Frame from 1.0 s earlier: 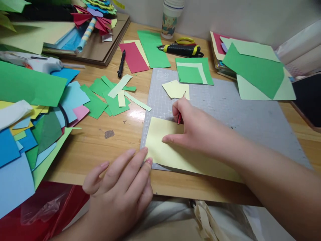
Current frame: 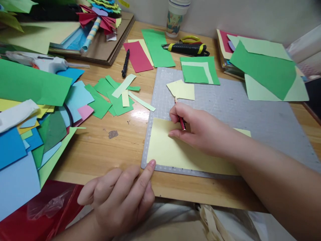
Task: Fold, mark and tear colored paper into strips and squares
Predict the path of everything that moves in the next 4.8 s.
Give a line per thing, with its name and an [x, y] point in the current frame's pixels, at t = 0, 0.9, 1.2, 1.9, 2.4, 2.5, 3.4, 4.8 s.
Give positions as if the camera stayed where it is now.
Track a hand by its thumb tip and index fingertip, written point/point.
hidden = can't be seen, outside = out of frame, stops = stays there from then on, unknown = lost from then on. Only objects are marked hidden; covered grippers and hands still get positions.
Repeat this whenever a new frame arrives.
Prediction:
large pale yellow paper rectangle: [195, 153] [195, 152] [195, 151] [195, 152] [195, 148] [195, 147] [198, 140] [199, 143]
red and black pencil: [180, 117] [183, 114] [182, 114] [181, 114] [193, 110] [200, 109] [233, 158] [200, 176]
left hand: [141, 177]/[149, 167] [153, 176]/[158, 171] [152, 176]/[157, 171] [155, 171]/[158, 168] [162, 157]/[170, 147] [161, 158]/[172, 147] [168, 154]/[174, 152] [168, 153]/[173, 150]
right hand: [174, 133]/[177, 126] [174, 126]/[178, 123] [174, 126]/[178, 124] [172, 126]/[177, 122] [183, 121]/[187, 123] [190, 121]/[191, 122] [231, 156]/[204, 155] [183, 174]/[187, 180]

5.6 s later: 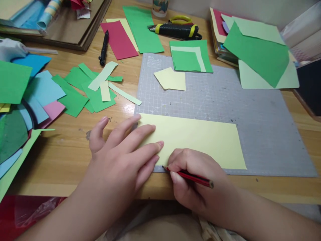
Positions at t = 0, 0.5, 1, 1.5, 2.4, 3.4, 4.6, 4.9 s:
large pale yellow paper rectangle: [190, 139] [184, 134] [181, 157] [196, 133] [197, 133] [194, 145] [257, 115] outside
red and black pencil: [189, 176] [201, 151] [160, 113] [160, 129] [159, 129] [211, 112] [255, 93] [253, 94]
left hand: [156, 153]/[162, 149] [148, 159]/[152, 150] [142, 170]/[148, 152] [142, 168]/[146, 157] [143, 168]/[147, 156] [140, 165]/[143, 162] [202, 90]/[179, 94] [244, 152]/[255, 165]
right hand: [173, 173]/[176, 182] [184, 151]/[188, 160] [144, 119]/[144, 119] [143, 137]/[141, 138] [144, 138]/[143, 140] [207, 125]/[207, 112] outside/[314, 69] outside

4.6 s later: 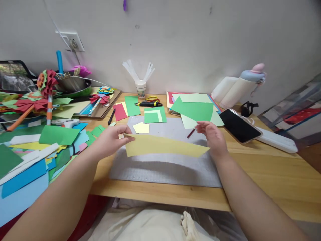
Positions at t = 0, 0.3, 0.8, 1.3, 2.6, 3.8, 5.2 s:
large pale yellow paper rectangle: [165, 145] [174, 158] [168, 158] [168, 150] [166, 148] [167, 150] [167, 150]
left hand: [134, 138]/[130, 139] [142, 158]/[145, 162] [142, 162]/[144, 166] [146, 149]/[141, 154] [141, 148]/[143, 150] [140, 146]/[143, 148] [139, 143]/[143, 145]
right hand: [208, 127]/[197, 123] [195, 185]/[200, 155] [194, 171]/[185, 168] [163, 163]/[153, 154] [150, 168]/[139, 161] [147, 173]/[141, 159] [144, 174]/[140, 160]

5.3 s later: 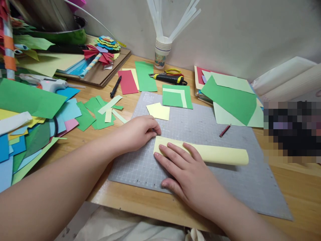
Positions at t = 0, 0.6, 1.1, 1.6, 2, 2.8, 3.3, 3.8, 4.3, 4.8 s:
large pale yellow paper rectangle: [202, 153] [203, 153] [206, 149] [201, 151] [196, 151] [202, 151] [187, 147] [189, 146] [198, 149] [196, 150]
left hand: [155, 132]/[159, 136] [158, 140]/[159, 135] [158, 140]/[159, 135] [160, 139]/[159, 134] [162, 139]/[160, 133] [179, 160]/[187, 154] [232, 184]/[236, 169] [235, 184]/[239, 171] [195, 169]/[198, 165] [155, 162]/[167, 159]
right hand: [161, 179]/[155, 156] [160, 178]/[155, 156] [159, 172]/[156, 156] [189, 175]/[179, 159] [220, 179]/[205, 164] [251, 184]/[231, 168] [251, 181]/[232, 167] [253, 173]/[232, 169] [253, 174]/[233, 171] [253, 175]/[232, 168]

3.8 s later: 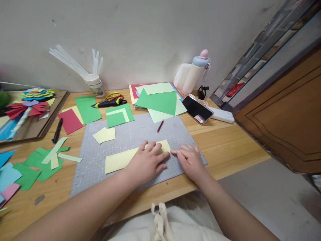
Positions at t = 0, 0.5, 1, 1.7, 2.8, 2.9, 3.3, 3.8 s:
large pale yellow paper rectangle: [134, 155] [141, 154] [139, 155] [139, 156] [134, 156] [133, 157] [134, 157] [140, 155]
left hand: [166, 165]/[169, 155] [138, 171]/[143, 166] [107, 183]/[117, 175] [93, 190]/[104, 181] [122, 165]/[121, 157] stops
right hand: [177, 151]/[171, 154] [178, 152]/[171, 155] [178, 153]/[171, 154] [178, 154]/[171, 154] [136, 179]/[129, 173] [135, 178]/[129, 174] [152, 166]/[145, 164] [174, 152]/[168, 152]

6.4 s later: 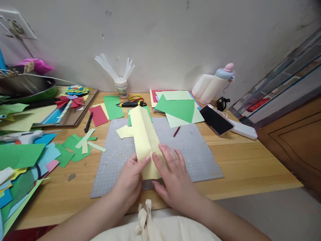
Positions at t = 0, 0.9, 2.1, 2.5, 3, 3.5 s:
large pale yellow paper rectangle: [145, 142] [155, 163] [151, 162] [150, 159] [152, 156] [152, 156]
left hand: [152, 156]/[152, 149] [129, 163]/[127, 162] [123, 174]/[128, 172] [129, 160]/[120, 169] [143, 173]/[153, 165] [145, 173]/[152, 163]
right hand: [159, 176]/[152, 155] [188, 163]/[173, 160] [186, 164]/[180, 163] [179, 154]/[183, 159] [178, 152]/[181, 154] [153, 182]/[151, 167]

